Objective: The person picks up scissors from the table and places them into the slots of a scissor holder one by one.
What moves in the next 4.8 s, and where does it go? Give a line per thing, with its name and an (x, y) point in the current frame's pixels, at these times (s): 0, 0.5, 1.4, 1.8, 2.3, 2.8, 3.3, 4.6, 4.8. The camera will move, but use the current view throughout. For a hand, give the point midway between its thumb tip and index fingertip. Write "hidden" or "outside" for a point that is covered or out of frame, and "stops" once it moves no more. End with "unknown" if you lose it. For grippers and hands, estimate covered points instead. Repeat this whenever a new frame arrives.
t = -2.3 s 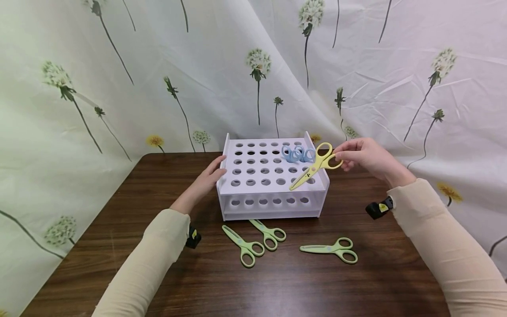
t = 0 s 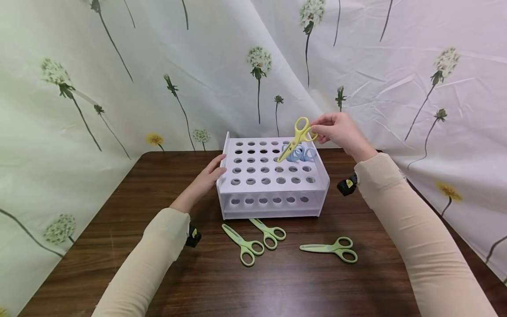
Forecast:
yellow scissors: (297, 140) (295, 140) (292, 140) (290, 141) (287, 142) (286, 143) (285, 144) (282, 148) (281, 149)
right hand: (300, 129) (297, 128) (292, 128) (289, 130) (285, 132) (283, 134) (281, 137) (276, 142) (275, 143)

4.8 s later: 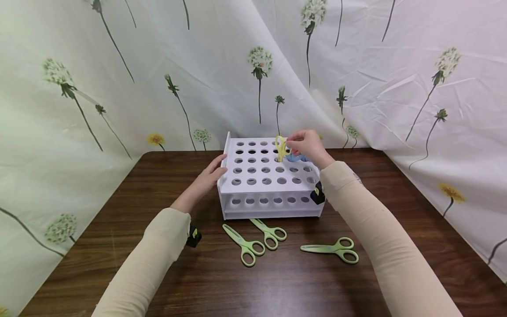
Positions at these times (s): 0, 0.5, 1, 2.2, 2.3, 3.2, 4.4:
right hand: (276, 143) (275, 146) (275, 150) (274, 151) (275, 150) (284, 145) (300, 149)

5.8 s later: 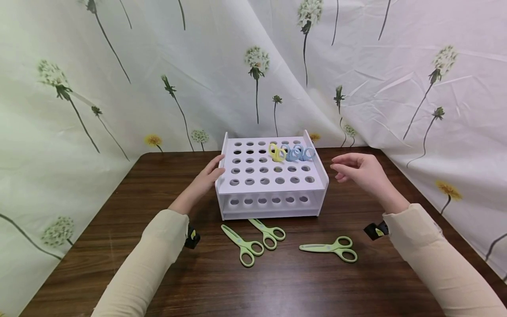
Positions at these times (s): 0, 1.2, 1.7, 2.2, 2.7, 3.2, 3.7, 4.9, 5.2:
right hand: (321, 164) (333, 178) (336, 185) (338, 193) (341, 200) (341, 208) (338, 219) (330, 235) (332, 240)

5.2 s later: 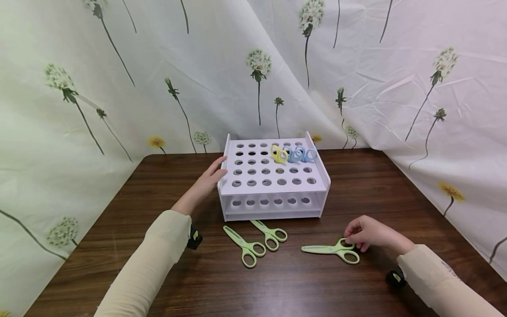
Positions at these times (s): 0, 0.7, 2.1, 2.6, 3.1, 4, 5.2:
light green scissors: (334, 250) (335, 251) (334, 239) (333, 236) (334, 230) (333, 222) (333, 215)
right hand: (334, 241) (338, 241) (338, 230) (337, 226) (337, 224) (335, 212) (333, 206)

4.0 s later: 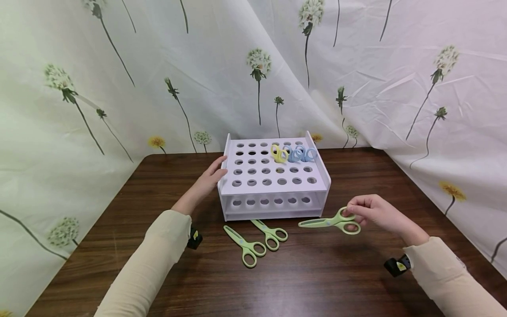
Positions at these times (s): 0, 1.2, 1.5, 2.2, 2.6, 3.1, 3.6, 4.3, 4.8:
light green scissors: (334, 221) (333, 215) (332, 212) (331, 200) (326, 191) (320, 181) (313, 167) (302, 151) (292, 143)
right hand: (336, 211) (334, 206) (334, 206) (329, 190) (323, 180) (317, 170) (310, 156) (298, 140) (288, 132)

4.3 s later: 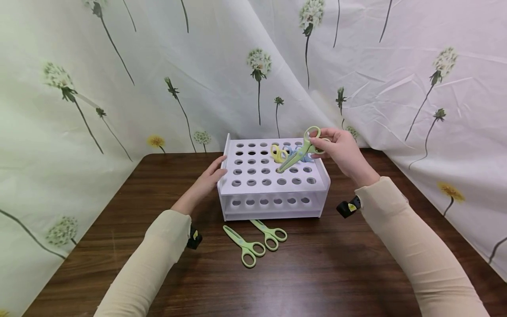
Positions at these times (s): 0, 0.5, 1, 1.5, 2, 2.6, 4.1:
light green scissors: (302, 151) (292, 143) (285, 138) (280, 139) (278, 140) (276, 140) (270, 146)
right hand: (299, 140) (289, 132) (280, 128) (274, 129) (270, 130) (268, 131) (259, 139)

